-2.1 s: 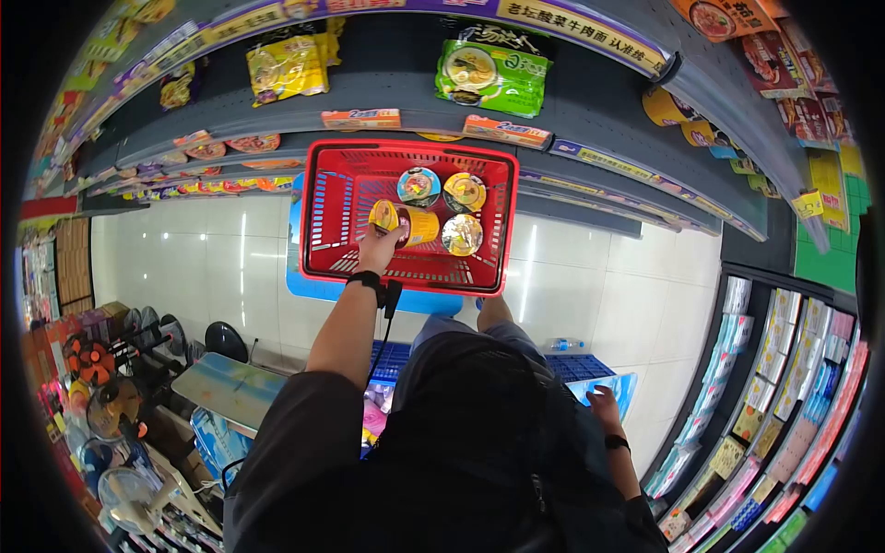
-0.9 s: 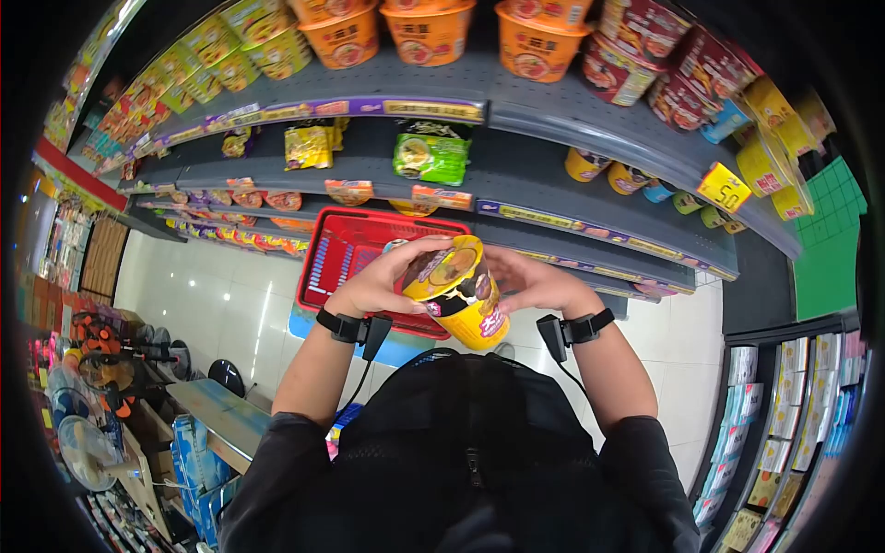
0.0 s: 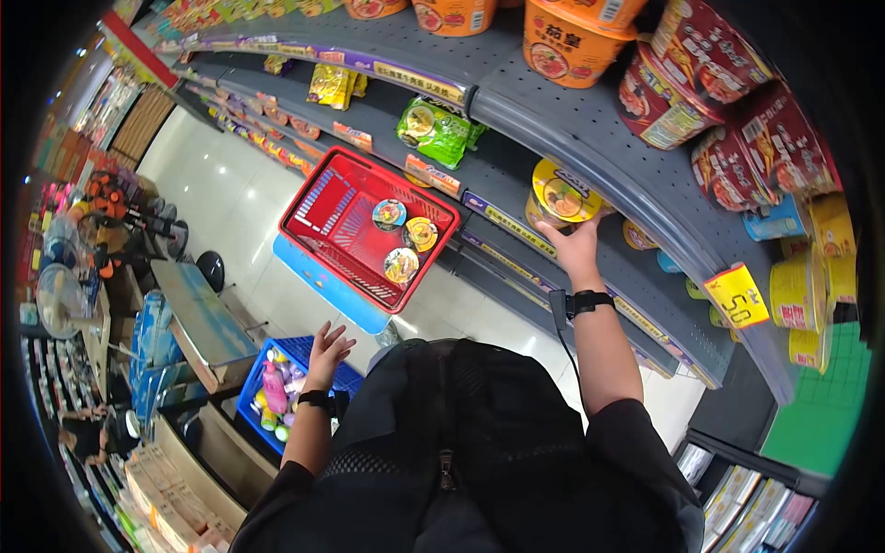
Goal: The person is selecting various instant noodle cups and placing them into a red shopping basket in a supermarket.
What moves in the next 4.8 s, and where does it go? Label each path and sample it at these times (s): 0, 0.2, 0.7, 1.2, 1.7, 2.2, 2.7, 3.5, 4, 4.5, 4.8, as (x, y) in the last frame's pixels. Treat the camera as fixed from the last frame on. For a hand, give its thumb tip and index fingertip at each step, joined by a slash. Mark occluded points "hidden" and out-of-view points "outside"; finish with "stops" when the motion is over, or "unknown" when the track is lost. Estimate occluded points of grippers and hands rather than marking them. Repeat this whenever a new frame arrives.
blue noodle cup with black band: (389, 216) (389, 216) (389, 216) (389, 216) (389, 216) (389, 208) (359, 196) (565, 295) (678, 332) (681, 296) (677, 294)
left hand: (341, 340)/(331, 322) (361, 333)/(347, 314) (391, 298)/(380, 276) (375, 252)/(370, 247) (381, 227)/(380, 227) (385, 217)/(384, 218) (350, 206)/(347, 206) (540, 283)/(549, 268) (563, 313)/(562, 302) (399, 408)/(399, 413) (410, 423)/(408, 425)
right hand: (541, 223)/(580, 194) (543, 229)/(586, 200) (564, 341)/(574, 327) (526, 428)/(531, 428) (504, 433)/(507, 432) (483, 466)/(485, 465) (493, 423)/(499, 420) (589, 350)/(617, 305) (663, 357)/(683, 322) (667, 309)/(691, 288) (661, 312)/(685, 293)

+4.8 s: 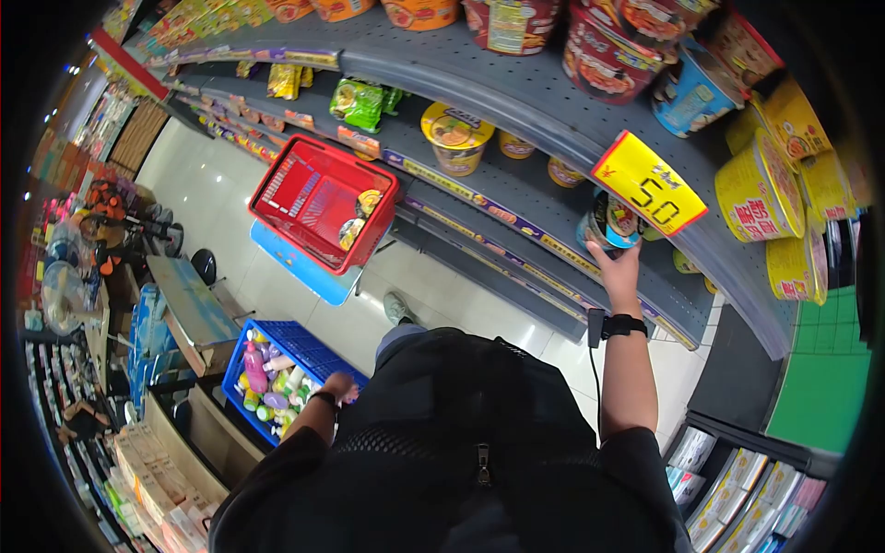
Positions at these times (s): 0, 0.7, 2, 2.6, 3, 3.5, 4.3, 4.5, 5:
small yellow noodle cup with black band: (351, 234) (351, 234) (345, 220) (327, 202) (299, 196) (385, 207) (708, 319) (716, 310) (710, 304)
left hand: (354, 383)/(353, 386) (341, 286)/(341, 267) (349, 230)/(337, 211) (313, 194)/(308, 195) (270, 180)/(281, 180) (351, 160)/(402, 157) (502, 268)/(507, 264) (454, 272)/(454, 271) (384, 328)/(382, 332)
right hand: (590, 244)/(623, 225) (550, 345)/(575, 332) (446, 425)/(475, 421) (449, 373)/(476, 365) (448, 275)/(468, 265) (449, 241)/(457, 207) (697, 337)/(717, 329) (709, 319)/(730, 317) (702, 310)/(721, 307)

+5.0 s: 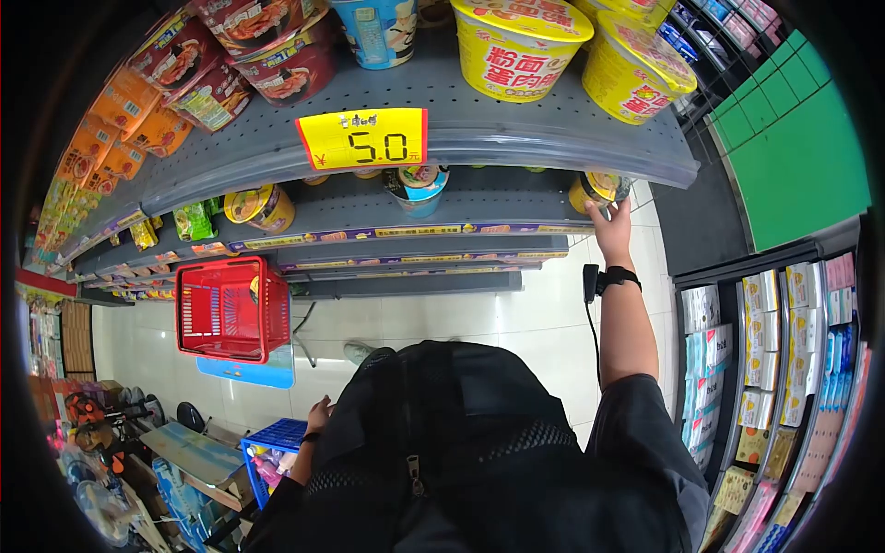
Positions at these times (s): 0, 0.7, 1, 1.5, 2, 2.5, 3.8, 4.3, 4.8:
small yellow noodle cup with black band: (256, 289) (256, 289) (256, 289) (256, 289) (260, 291) (231, 305) (493, 234) (592, 177) (613, 178)
left hand: (322, 395)/(326, 398) (272, 358)/(273, 352) (239, 332)/(242, 330) (268, 319)/(271, 315) (265, 301)/(269, 302) (232, 314)/(238, 314) (362, 244)/(377, 243) (323, 305)/(330, 304) (327, 352)/(331, 350)
right hand: (588, 205)/(610, 188) (520, 386)/(523, 377) (488, 373)/(494, 365) (436, 397)/(438, 394) (442, 433)/(440, 431) (429, 406)/(435, 398) (474, 278)/(505, 234) (575, 177)/(610, 162) (604, 164)/(635, 162)

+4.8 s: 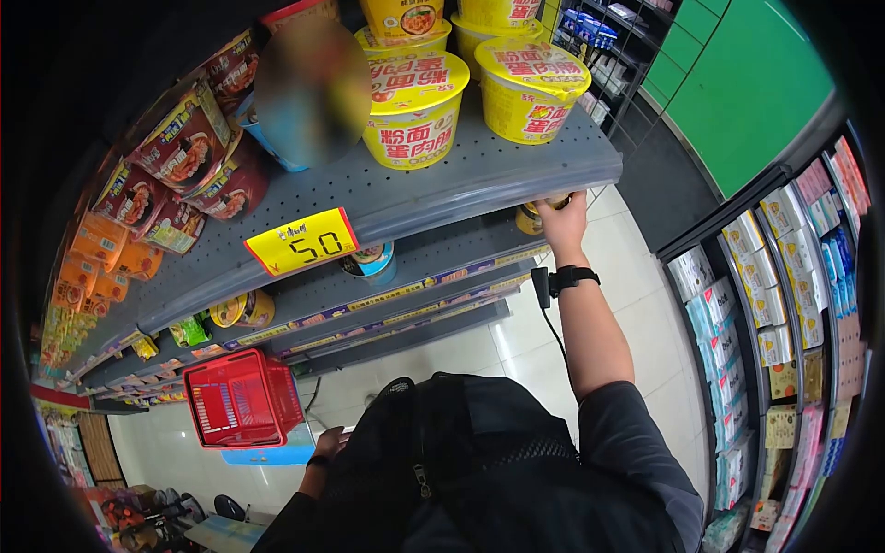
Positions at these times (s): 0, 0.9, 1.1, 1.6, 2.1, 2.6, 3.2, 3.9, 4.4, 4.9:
wide yellow noodle bowl with red lettering: (531, 91) (531, 91) (531, 91) (531, 91) (531, 91) (545, 84) (537, 79) (603, 281) (542, 423) (420, 529)
left hand: (342, 427)/(346, 425) (329, 418)/(330, 417) (329, 405)/(332, 405) (360, 383)/(362, 383) (513, 297)/(506, 277) (599, 141)/(546, 68) (601, 114)/(552, 70) (620, 346)/(591, 284) (542, 481)/(518, 443) outside/(386, 538)
right hand: (537, 195)/(567, 180) (524, 335)/(533, 331) (505, 422)/(507, 427) (542, 401)/(542, 403) (618, 373)/(616, 376) (627, 351)/(623, 352) (633, 371)/(630, 373) (648, 303)/(638, 305) (575, 416)/(545, 399) (441, 533)/(403, 513)

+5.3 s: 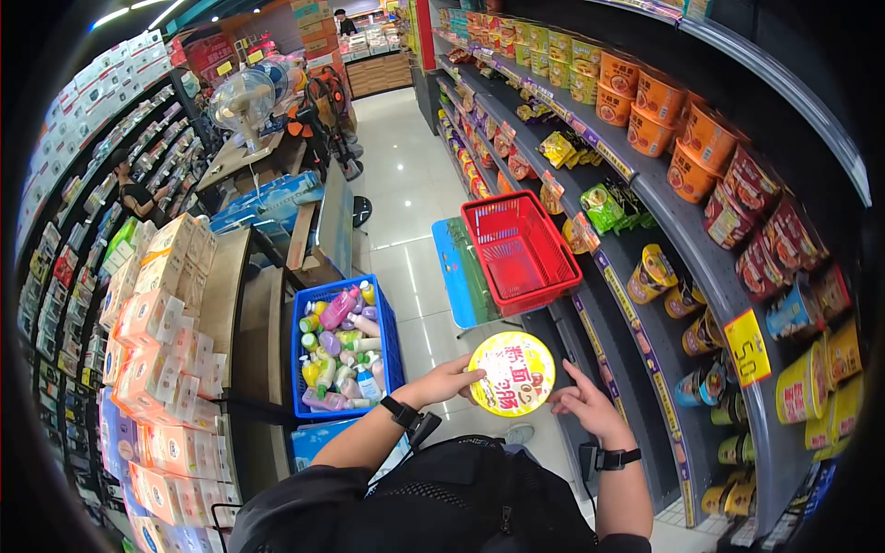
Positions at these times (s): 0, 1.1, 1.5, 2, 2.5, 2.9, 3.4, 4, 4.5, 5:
wide yellow noodle bowl with red lettering: (510, 373) (524, 232) (530, 262) (536, 278) (536, 269) (536, 269) (536, 269) (536, 269) (536, 269) hidden
wide yellow noodle bowl with red lettering: (803, 387) (803, 387) (803, 387) (803, 387) (803, 387) (803, 387) (803, 387) (813, 392) (633, 335) (546, 226)
left hand: (487, 372)/(491, 362) (516, 230)/(502, 220) (522, 258)/(518, 257) (529, 277)/(522, 274) (533, 244)/(533, 241) (536, 315)/(539, 311) (475, 358)/(473, 362) (492, 352)/(491, 354) (577, 285)/(588, 275) (531, 213)/(536, 207)
right hand: (564, 399)/(566, 366) (588, 400)/(587, 408) (566, 379)/(568, 389) (546, 409)/(542, 418) (558, 424)/(553, 433) (642, 466)/(638, 466) (834, 386)/(819, 390) (812, 435)/(810, 419) (664, 349)/(660, 332) (583, 228)/(588, 214)

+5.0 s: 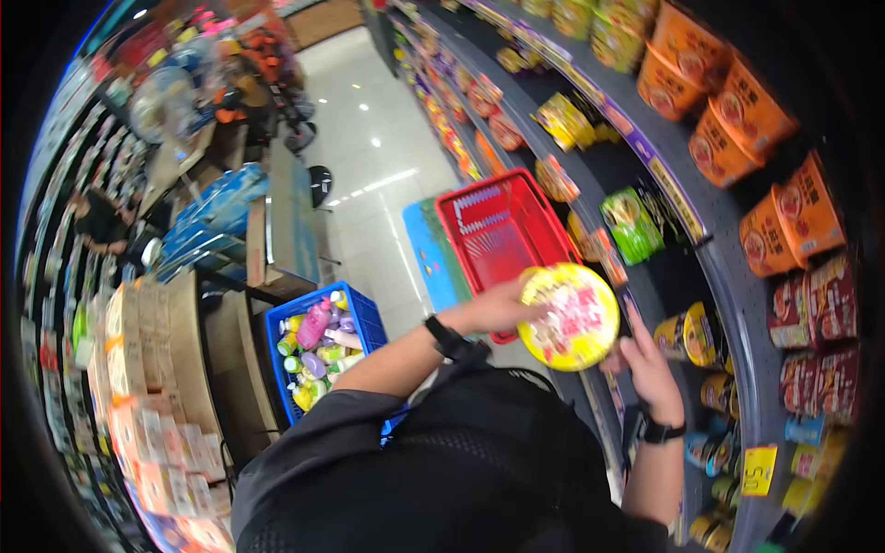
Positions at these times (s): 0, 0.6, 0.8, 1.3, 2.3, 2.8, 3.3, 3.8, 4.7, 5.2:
wide yellow noodle bowl with red lettering: (568, 317) (542, 256) (548, 270) stops
light blue noodle cup with blue and white lid: (806, 430) (806, 430) (806, 430) (806, 430) (806, 430) (828, 437) (723, 495) (634, 452) (493, 250) (508, 292)
left hand: (549, 309)/(554, 279) (532, 251)/(522, 246) (541, 265)/(535, 259) (525, 274)/(514, 262) (455, 412)/(454, 405) (480, 396)/(484, 388) (649, 419)/(664, 404) (640, 462)/(654, 435) (494, 245)/(499, 226) (507, 286)/(505, 277)
right hand: (624, 344)/(631, 305) (563, 476)/(568, 479) (553, 486)/(557, 491) (543, 478)/(550, 479) (831, 432)/(822, 422) unknown

